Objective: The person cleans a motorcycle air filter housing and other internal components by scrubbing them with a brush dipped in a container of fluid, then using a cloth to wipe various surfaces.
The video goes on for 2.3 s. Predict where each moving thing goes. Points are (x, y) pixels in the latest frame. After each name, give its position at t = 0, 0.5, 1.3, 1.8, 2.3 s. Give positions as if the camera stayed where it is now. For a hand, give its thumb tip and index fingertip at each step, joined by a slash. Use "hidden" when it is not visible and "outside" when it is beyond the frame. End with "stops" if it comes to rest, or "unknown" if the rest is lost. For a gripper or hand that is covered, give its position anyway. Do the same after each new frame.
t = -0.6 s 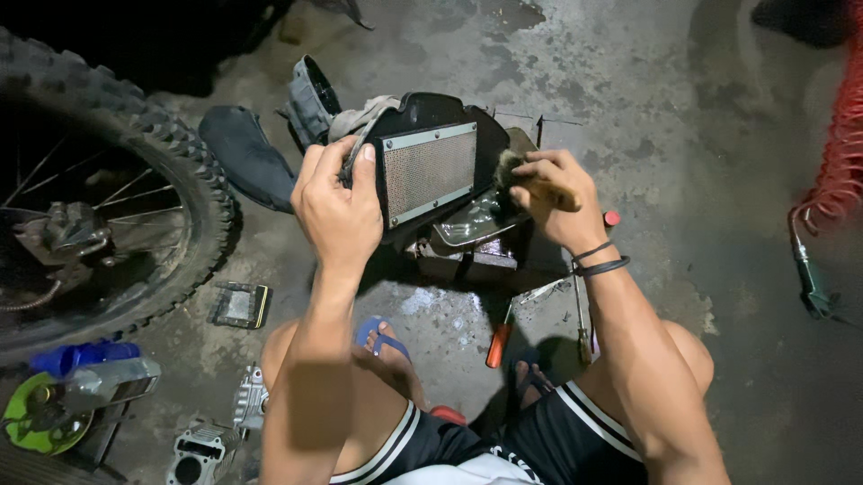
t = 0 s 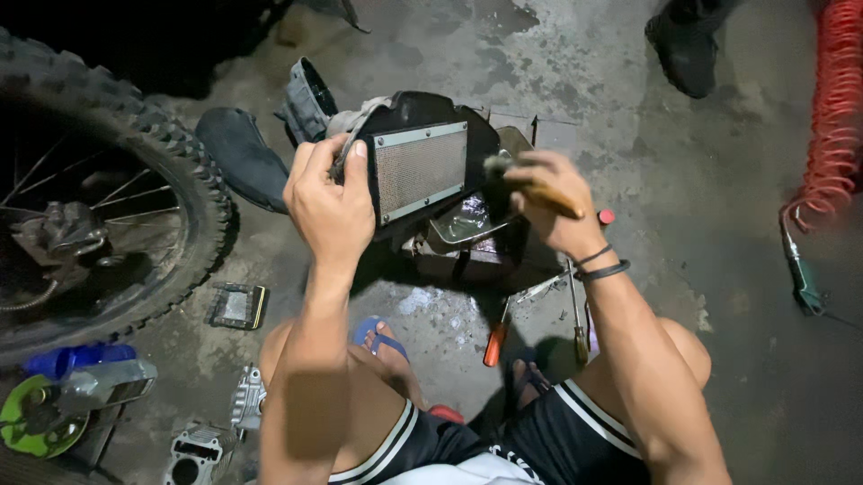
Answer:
wooden-handled brush: (534, 189) (538, 174) stops
left hand: (355, 144)/(352, 139) (370, 163)/(367, 158) (350, 161)/(347, 155) stops
right hand: (516, 195)/(512, 178) (509, 171)/(528, 163) (507, 175)/(524, 168) (511, 170)/(523, 163) (507, 174)/(520, 162)

